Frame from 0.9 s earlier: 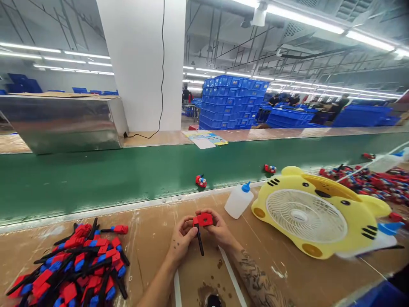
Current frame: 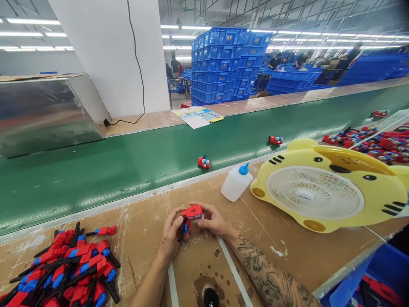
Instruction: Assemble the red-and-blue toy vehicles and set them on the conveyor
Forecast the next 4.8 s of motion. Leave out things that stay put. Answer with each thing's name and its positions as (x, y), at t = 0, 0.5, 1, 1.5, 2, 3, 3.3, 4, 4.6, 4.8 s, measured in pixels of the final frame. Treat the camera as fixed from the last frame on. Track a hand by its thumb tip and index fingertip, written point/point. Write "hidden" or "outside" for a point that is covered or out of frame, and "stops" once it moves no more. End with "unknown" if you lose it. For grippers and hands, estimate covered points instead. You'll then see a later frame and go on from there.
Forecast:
left hand: (183, 216)/(186, 211) (176, 210)/(186, 208) (177, 213)/(186, 210) (178, 212)/(184, 206) (188, 218)/(182, 203) (181, 212)/(187, 209) (182, 214)/(185, 208) (189, 225)/(191, 208) (195, 228)/(192, 207) (194, 224)/(191, 206)
right hand: (198, 226)/(190, 204) (199, 231)/(188, 205) (199, 228)/(189, 203) (198, 230)/(192, 208) (198, 216)/(194, 213) (199, 216)/(198, 227) (197, 216)/(198, 228) (192, 231)/(202, 218) (189, 233)/(190, 210) (189, 230)/(189, 209)

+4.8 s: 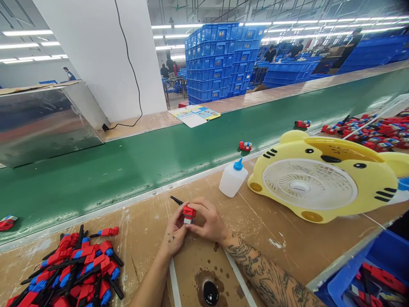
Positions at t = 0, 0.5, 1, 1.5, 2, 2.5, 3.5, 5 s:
red-and-blue toy vehicle with black barrel: (189, 214) (188, 212) (191, 214) (190, 217) (188, 213) (188, 218) (196, 220) (198, 218)
left hand: (191, 221)/(189, 204) (192, 220)/(189, 202) (191, 226)/(188, 205) (191, 227)/(189, 208) (188, 225)/(187, 204) (184, 229)/(186, 208) (189, 227)/(187, 208) (196, 227)/(193, 213)
right hand: (187, 227)/(186, 207) (187, 224)/(185, 206) (191, 224)/(189, 208) (191, 227)/(185, 210) (188, 233)/(187, 205) (186, 234)/(186, 206) (192, 234)/(189, 209) (202, 226)/(196, 207)

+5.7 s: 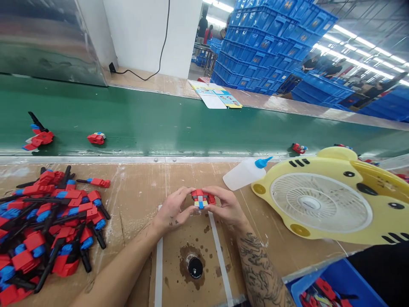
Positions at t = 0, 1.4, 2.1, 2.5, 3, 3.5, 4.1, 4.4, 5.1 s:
red-and-blue toy vehicle with black barrel: (201, 200) (197, 196) (225, 199) (291, 252) (324, 275) (369, 281) (343, 246) (348, 255) (347, 251)
left hand: (196, 205)/(197, 191) (192, 207)/(198, 190) (189, 200)/(190, 189) (188, 199)/(187, 189) (187, 199)/(184, 188) (190, 201)/(188, 192) (190, 201)/(189, 194) (190, 202)/(189, 196) (188, 198)/(187, 203)
right hand: (205, 207)/(201, 190) (201, 203)/(197, 187) (225, 207)/(231, 186) (282, 257)/(304, 239) (315, 275)/(342, 260) (385, 278)/(383, 283) (353, 248)/(350, 247) (372, 262)/(362, 261) (188, 167)/(184, 160)

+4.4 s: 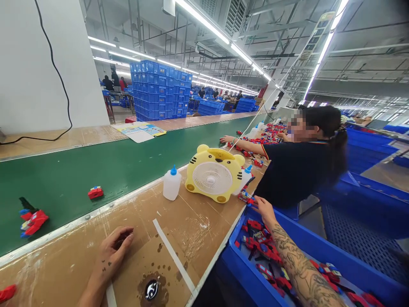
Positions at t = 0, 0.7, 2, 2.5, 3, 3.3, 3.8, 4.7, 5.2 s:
red-and-blue toy vehicle body: (96, 193) (96, 193) (141, 217) (138, 217) (138, 216) (136, 218) (138, 216) (143, 214) (139, 230)
red-and-blue toy arm with black barrel: (6, 294) (6, 294) (6, 293) (75, 256) (84, 257) (99, 248) (131, 301) outside (108, 283)
left hand: (131, 236)/(132, 232) (128, 235)/(130, 240) (20, 287)/(8, 288) (72, 268)/(76, 261) (85, 253)/(90, 247) (101, 255)/(104, 240) (128, 304)/(141, 279) outside/(158, 306) (118, 294)/(113, 271)
right hand: (254, 195)/(253, 197) (121, 206)/(117, 202) (140, 213)/(135, 206) (136, 217)/(134, 211) (139, 213)/(136, 209) (139, 211)/(135, 208) (140, 212)/(133, 209) (140, 223)/(133, 208) (142, 246)/(131, 222)

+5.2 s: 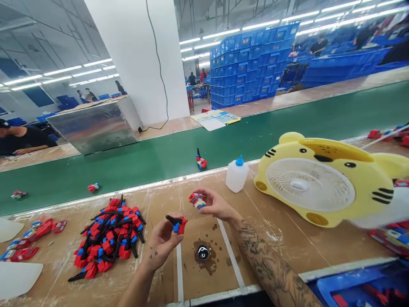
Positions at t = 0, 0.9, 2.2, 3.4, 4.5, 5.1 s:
red-and-blue toy vehicle body: (197, 200) (189, 222) (176, 178) (198, 166) stops
red-and-blue toy arm with black barrel: (178, 224) (171, 223) (171, 172) (195, 163) stops
red-and-blue toy vehicle body: (93, 188) (93, 188) (93, 188) (93, 188) (120, 190) (200, 200)
red-and-blue toy arm with black barrel: hidden hidden hidden hidden (147, 232) (164, 214)
left hand: (181, 233)/(180, 218) (172, 232)/(172, 211) (180, 182)/(174, 172) (131, 255)/(140, 243) (144, 242)/(153, 232) (168, 212)/(169, 211)
right hand: (199, 214)/(194, 193) (185, 240)/(180, 215) (202, 191)/(205, 183) (202, 193)/(205, 195) (149, 195)/(146, 185) (207, 198)/(205, 190)

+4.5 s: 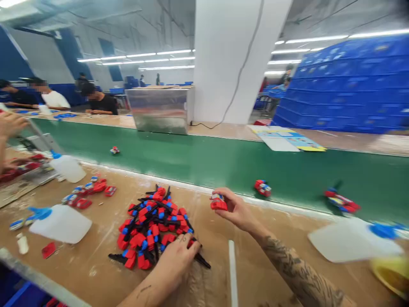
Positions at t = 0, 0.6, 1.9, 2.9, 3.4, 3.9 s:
red-and-blue toy vehicle body: (218, 202) (332, 276) (365, 283) (316, 272) (273, 196) (254, 186)
red-and-blue toy arm with black barrel: (191, 245) (240, 249) outside (278, 243) (263, 184) (253, 178)
left hand: (187, 256)/(198, 248) (246, 250)/(238, 243) outside (300, 273)/(275, 238) (268, 200)/(262, 179) (257, 184)/(251, 180)
right hand: (214, 208)/(212, 192) (306, 258)/(289, 236) (324, 282)/(304, 247) (289, 273)/(291, 249) (280, 255)/(288, 235) (277, 255)/(277, 245)

